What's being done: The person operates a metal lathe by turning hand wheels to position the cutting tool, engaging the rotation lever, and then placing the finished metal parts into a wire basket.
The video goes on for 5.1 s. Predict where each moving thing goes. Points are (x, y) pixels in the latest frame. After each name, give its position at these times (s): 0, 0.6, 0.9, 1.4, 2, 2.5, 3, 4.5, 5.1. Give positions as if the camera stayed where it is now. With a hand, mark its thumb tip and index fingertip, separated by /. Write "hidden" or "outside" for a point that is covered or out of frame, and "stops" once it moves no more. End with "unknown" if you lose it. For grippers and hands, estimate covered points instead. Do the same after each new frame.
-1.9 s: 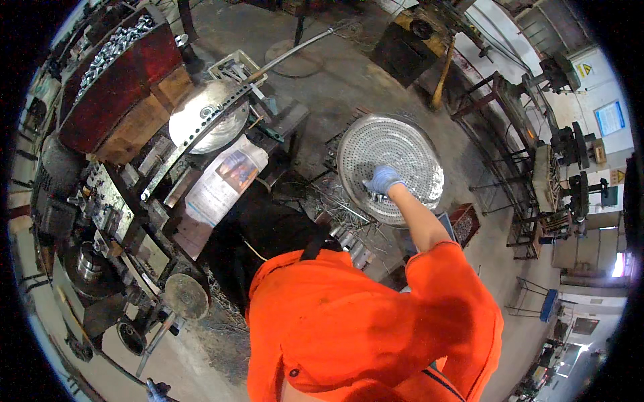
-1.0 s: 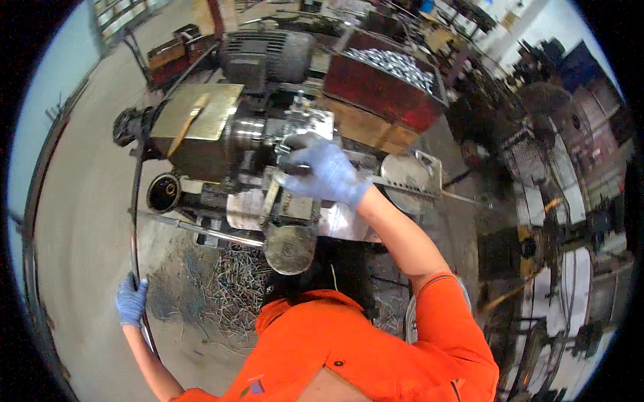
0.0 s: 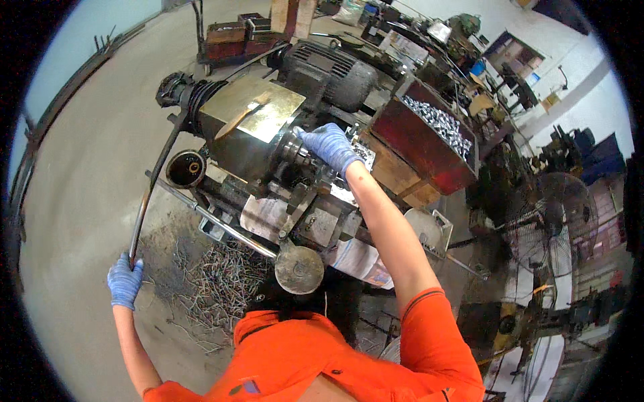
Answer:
wooden-handled brush: (243, 116) (243, 116) (243, 116) (236, 115) (234, 128) (305, 167) (302, 170) (252, 114) (252, 114)
long curved chuck lever: (144, 206) (115, 189) (112, 194) (111, 206) stops
small steel socket: (299, 134) (307, 141) (321, 156) stops
left hand: (138, 263)/(126, 255) (92, 219)/(90, 214) (129, 177)/(122, 161) (231, 127)/(227, 112) (234, 139)/(230, 128) (305, 180)/(303, 170) (303, 175)/(297, 173) (204, 219)/(201, 214) (154, 192)/(154, 195)
right hand: (293, 135)/(312, 146) (301, 140)/(315, 149) (307, 162)/(317, 160) (383, 278)/(386, 277) (378, 282)/(379, 281) (388, 287)/(389, 286) (388, 287)/(389, 286) (411, 287)/(414, 288) (457, 275)/(468, 268)

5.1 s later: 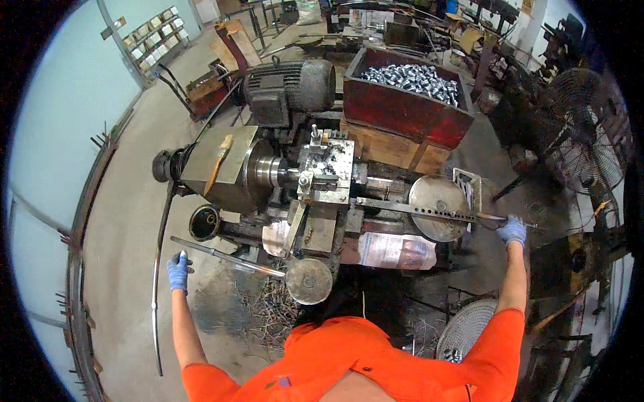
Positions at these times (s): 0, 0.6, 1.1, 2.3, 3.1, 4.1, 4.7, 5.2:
steel carriage feed lever on disc: (503, 219) (488, 284) (484, 288) (484, 290) (484, 288) (481, 291) (481, 291) (504, 265)
left hand: (184, 251)/(187, 253) (198, 236)/(202, 238) (193, 229)/(198, 230) (198, 235)/(203, 231) (201, 235)/(207, 235) (201, 234)/(208, 236) (201, 234)/(208, 235) (201, 240)/(206, 242)
right hand: (500, 228)/(511, 216) (510, 330)/(516, 333) (504, 335)/(509, 339) (500, 339)/(506, 343) (501, 344)/(507, 346) (496, 347)/(503, 350) (492, 341)/(500, 346) (503, 258)/(510, 262)

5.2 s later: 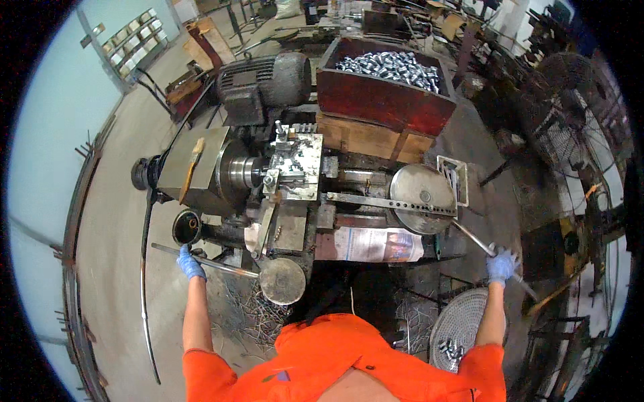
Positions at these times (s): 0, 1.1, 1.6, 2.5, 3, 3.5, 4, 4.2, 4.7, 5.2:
wooden-handled brush: (191, 169) (191, 169) (191, 169) (191, 169) (191, 169) (191, 169) (259, 176) (263, 180) (185, 161) hidden
long curved chuck lever: (143, 283) (143, 283) (143, 283) (152, 283) (158, 274) (135, 294) stops
steel carriage feed lever on disc: (493, 255) (494, 197) stops
small steel socket: (264, 173) (264, 173) (264, 173) hidden hidden hidden (404, 259) (405, 263) (464, 271) (450, 345)
left hand: (184, 243)/(190, 245) (236, 265)/(231, 265) (212, 274)/(209, 274) (159, 296)/(159, 304) (173, 288)/(160, 282) (185, 186)/(167, 172) (255, 189)/(253, 181) (257, 193)/(255, 188) (183, 182)/(180, 172) (224, 237)/(220, 232)
right hand: (492, 247)/(500, 250) (355, 231)/(359, 214) (373, 244)/(382, 220) (249, 187)/(267, 173) (258, 173)/(282, 162) (314, 185)/(318, 162) (396, 258)/(399, 249) (397, 261)/(399, 252) (460, 271)/(466, 273) (450, 343)/(457, 347)

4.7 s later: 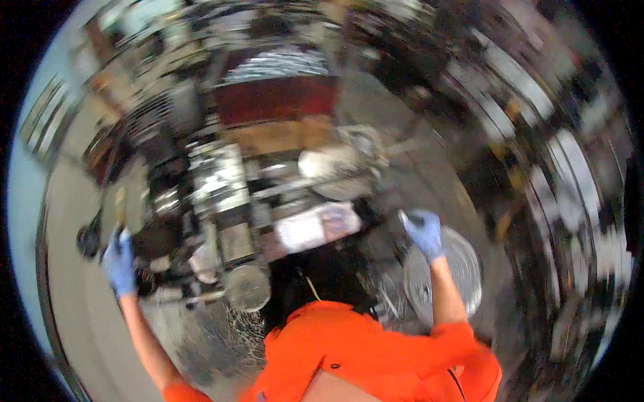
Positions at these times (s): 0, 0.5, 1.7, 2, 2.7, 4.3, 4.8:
small steel socket: (408, 217) (432, 290) hidden hidden hidden hidden hidden
left hand: (124, 233)/(118, 226) (179, 274)/(174, 272) (191, 275)/(190, 277) (145, 287)/(143, 284) (135, 356)/(135, 355) (188, 300)/(184, 302) (144, 291)/(142, 291)
right hand: (403, 219)/(410, 218) (432, 288)/(440, 288) (433, 245)/(436, 249) (274, 206)/(277, 195) (167, 200)/(190, 188) (371, 153)/(379, 156) (409, 159)/(414, 145)

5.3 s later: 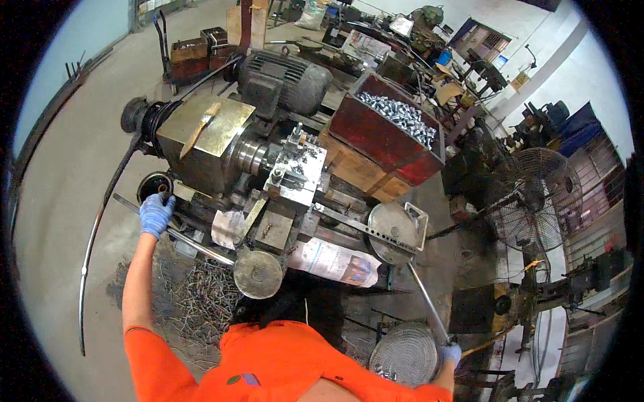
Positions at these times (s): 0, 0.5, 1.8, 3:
steel carriage feed lever on disc: (430, 304) (422, 308) (413, 309) (411, 313)
right hand: (443, 342)/(450, 345) (435, 353)/(440, 359) (428, 358)/(435, 362) (425, 363)/(429, 367)

